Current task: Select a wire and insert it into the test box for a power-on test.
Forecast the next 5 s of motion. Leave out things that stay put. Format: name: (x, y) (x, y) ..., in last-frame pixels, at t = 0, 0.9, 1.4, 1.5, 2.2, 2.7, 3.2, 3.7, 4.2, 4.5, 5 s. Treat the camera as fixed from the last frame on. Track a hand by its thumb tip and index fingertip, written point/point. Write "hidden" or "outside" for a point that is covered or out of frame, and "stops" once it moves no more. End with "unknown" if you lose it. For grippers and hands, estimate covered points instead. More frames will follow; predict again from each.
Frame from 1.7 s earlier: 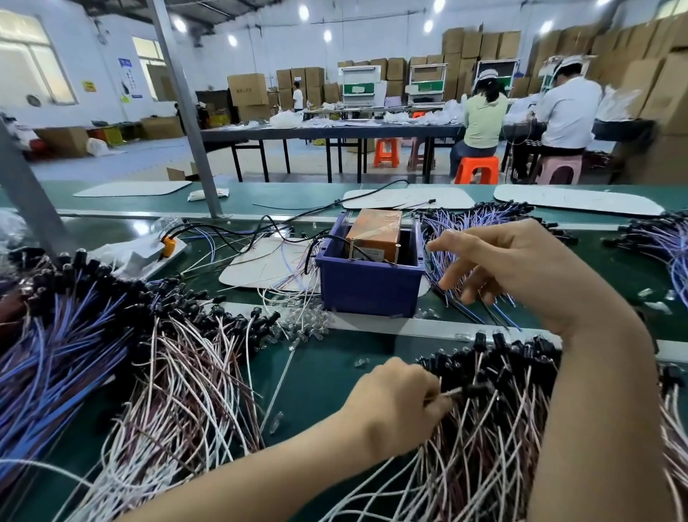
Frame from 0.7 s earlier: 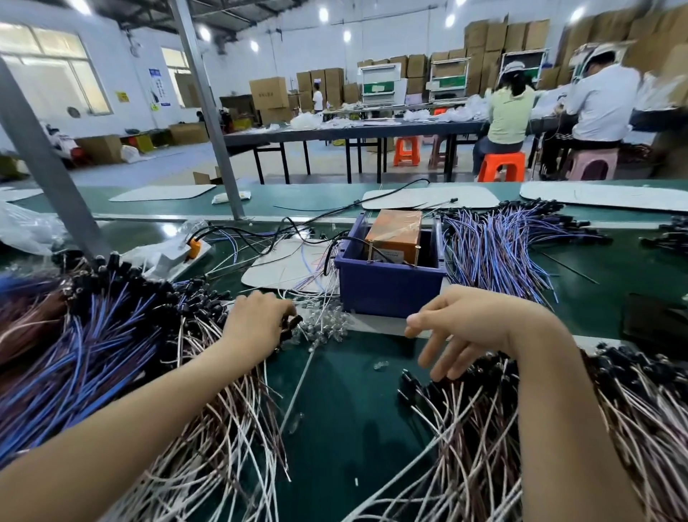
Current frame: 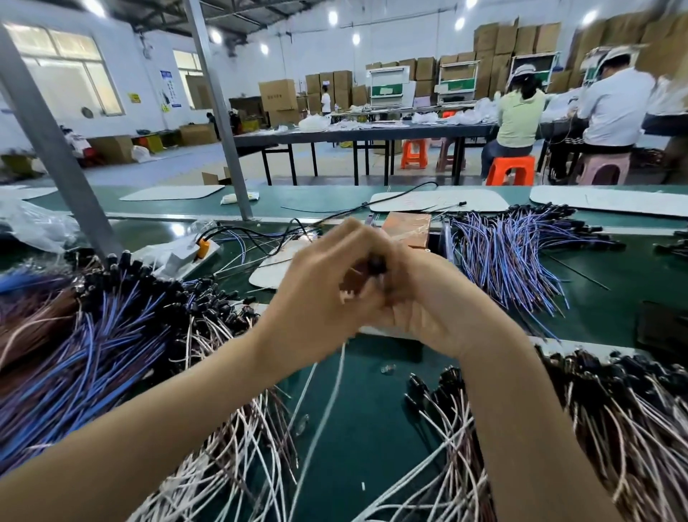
white and brown wire with black bulb socket: (343, 350) (451, 292) (420, 290) (418, 290) (407, 297) (408, 288) (410, 293) (410, 297) (409, 300) stops
left hand: (374, 278)/(397, 261) (405, 242)/(423, 252) (311, 226)/(318, 213) (313, 225)/(328, 216) (354, 258)/(363, 253) (344, 251)/(353, 244) (353, 264)/(361, 261) (362, 274)/(363, 269) (358, 277)/(370, 273) stops
right hand: (363, 236)/(340, 260) (436, 275)/(420, 280) (461, 278)/(427, 301) (458, 284)/(435, 303) (438, 287)/(425, 280) (453, 285)/(437, 270) (445, 286)/(428, 271) (441, 293)/(428, 289) (438, 297)/(419, 291) stops

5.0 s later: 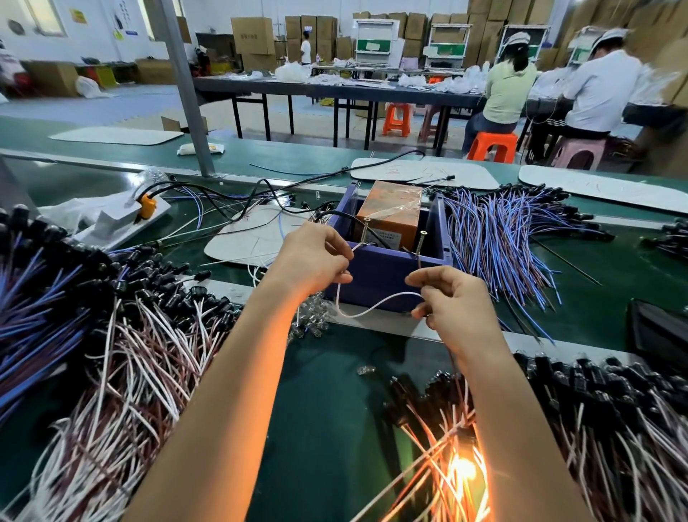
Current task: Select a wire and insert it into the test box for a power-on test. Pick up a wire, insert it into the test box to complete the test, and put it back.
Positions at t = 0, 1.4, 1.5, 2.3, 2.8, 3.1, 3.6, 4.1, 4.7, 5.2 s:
white and brown wire with black bulb socket: (396, 295) (458, 422) (456, 422) hidden hidden hidden hidden hidden hidden hidden
white and brown wire with black bulb socket: hidden hidden hidden hidden (223, 350) (240, 312) (447, 362) (402, 261) (383, 338) (378, 351)
left hand: (337, 264)/(349, 261) (460, 426)/(467, 378) (481, 437)/(469, 379) (273, 313)/(264, 286) (277, 309)/(266, 291) (280, 260)/(279, 251) outside (333, 156)/(367, 150) (343, 245)/(349, 259) (336, 240)/(340, 254)
right hand: (426, 287)/(409, 278) (443, 327)/(428, 303) (445, 348)/(428, 328) (408, 347)/(403, 355) (374, 329)/(365, 337) (361, 290)/(345, 311) (411, 210)/(385, 189) (391, 251)/(387, 267) (455, 286)/(432, 266) (437, 283)/(419, 279)

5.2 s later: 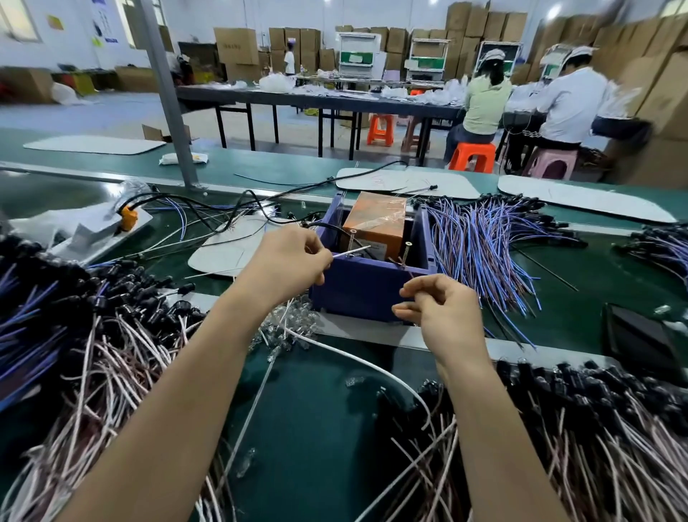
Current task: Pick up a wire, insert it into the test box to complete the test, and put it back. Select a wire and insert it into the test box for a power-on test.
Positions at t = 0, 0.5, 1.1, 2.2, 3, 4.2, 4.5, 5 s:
white and brown wire with black bulb socket: (365, 363) (362, 349) (360, 354) (359, 358) (326, 452) (335, 489) stops
white and brown wire with black bulb socket: hidden hidden hidden hidden hidden (211, 378) (204, 347) (371, 316)
left hand: (322, 252)/(326, 267) (318, 258)/(317, 271) (315, 271)/(312, 293) (311, 281)/(311, 300) (291, 216)/(321, 285) (250, 347)/(256, 335) (263, 267)/(270, 262) (415, 275)/(411, 302)
right hand: (422, 293)/(405, 290) (417, 298)/(398, 283) (410, 293)/(398, 282) (410, 295)/(398, 283) (421, 364)/(393, 382) (408, 316)/(405, 325) (384, 282)/(367, 297) (350, 295)/(359, 284)

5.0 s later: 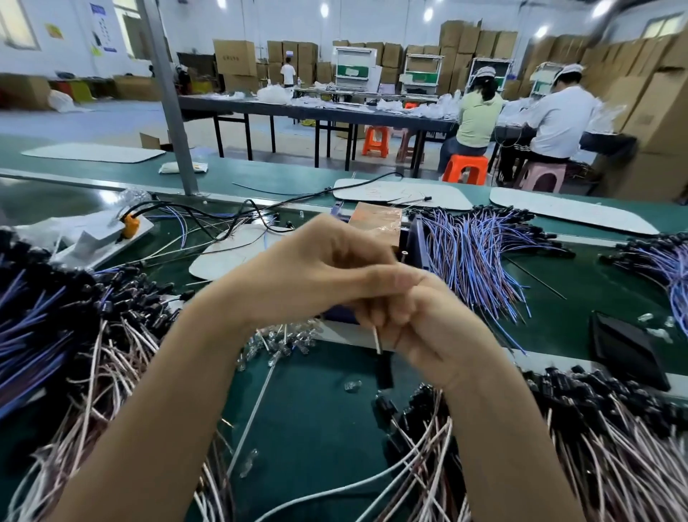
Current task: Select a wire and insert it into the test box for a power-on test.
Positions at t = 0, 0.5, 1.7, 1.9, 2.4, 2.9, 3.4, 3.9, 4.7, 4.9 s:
white and brown wire with black bulb socket: (373, 317) (382, 263) (331, 403) (322, 426) (324, 409) (326, 415) (326, 421) (326, 429) stops
left hand: (414, 279)/(410, 304) (337, 187)/(367, 183) (299, 238)/(315, 225) (306, 254)/(311, 240) (318, 248)/(322, 248) (313, 261)/(320, 256) (322, 278)/(333, 278) (325, 287)/(335, 285) (327, 289)/(336, 288) (328, 284)/(334, 282)
right hand: (353, 299)/(362, 288) (396, 300)/(389, 292) (444, 284)/(427, 271) (429, 303)/(419, 293) (424, 319)/(403, 316) (420, 316)/(398, 316) (417, 313)/(396, 316) (417, 312)/(396, 316) (415, 312)/(395, 316) (407, 298)/(398, 316)

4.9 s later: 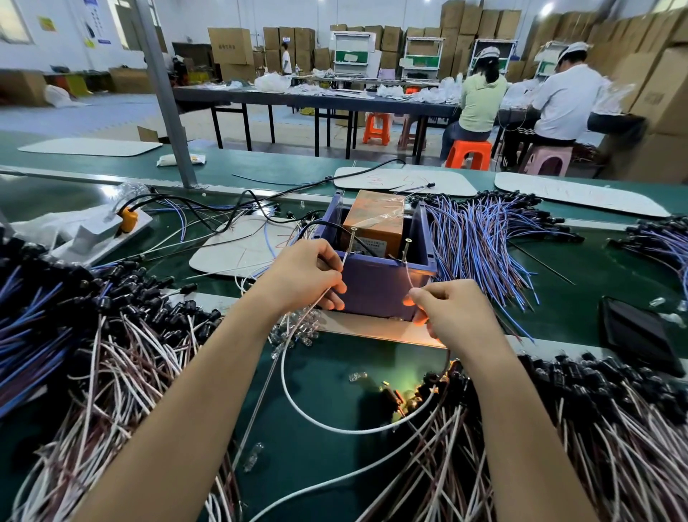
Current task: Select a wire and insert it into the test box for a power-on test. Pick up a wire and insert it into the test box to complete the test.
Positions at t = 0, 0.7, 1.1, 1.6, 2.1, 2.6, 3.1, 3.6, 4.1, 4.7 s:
white and brown wire with black bulb socket: (328, 428) (328, 433) (300, 491) (273, 511) (247, 495) stops
white and brown wire with black bulb socket: hidden hidden hidden hidden (219, 356) (300, 282) (399, 236) (375, 242) (369, 262) (375, 266)
left hand: (330, 276)/(335, 273) (334, 270)/(336, 269) (332, 336)/(332, 332) (309, 295)/(298, 300) (250, 324)/(252, 318) (370, 229)/(378, 212) (378, 234)/(371, 275) (349, 184)/(367, 179) (218, 167)/(207, 149) (275, 240)/(282, 235)
right hand: (411, 288)/(402, 306) (415, 297)/(401, 279) (398, 315)/(392, 330) (391, 323)/(403, 347) (291, 376)/(299, 386) (331, 249)/(291, 276) (401, 249)/(391, 211) (392, 270)/(381, 300) (439, 316)/(423, 311) (458, 278)/(453, 281)

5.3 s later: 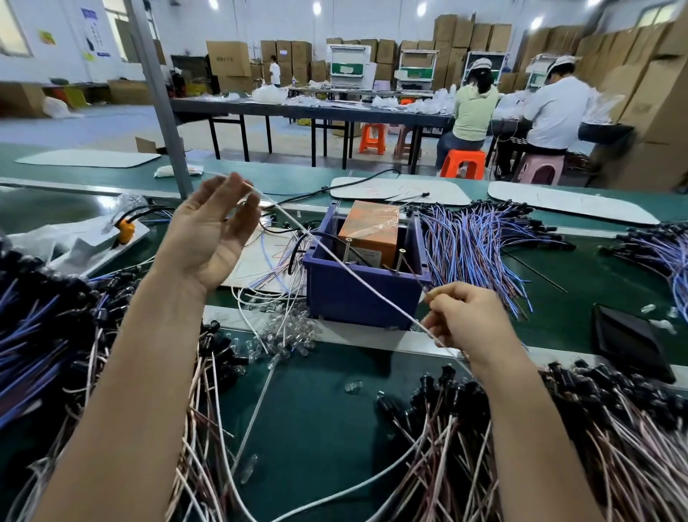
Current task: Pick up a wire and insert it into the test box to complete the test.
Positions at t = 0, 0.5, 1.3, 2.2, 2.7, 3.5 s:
white and brown wire with black bulb socket: (371, 288) (355, 355) (345, 401) (343, 407) (344, 405) (344, 390)
left hand: (234, 178)/(234, 179) (287, 214)/(279, 211) (315, 281)/(318, 277) (328, 292)/(338, 292) (338, 282)/(339, 277) (339, 266)/(341, 270)
right hand: (436, 306)/(425, 305) (422, 304)/(412, 310) (402, 297)/(396, 309) stops

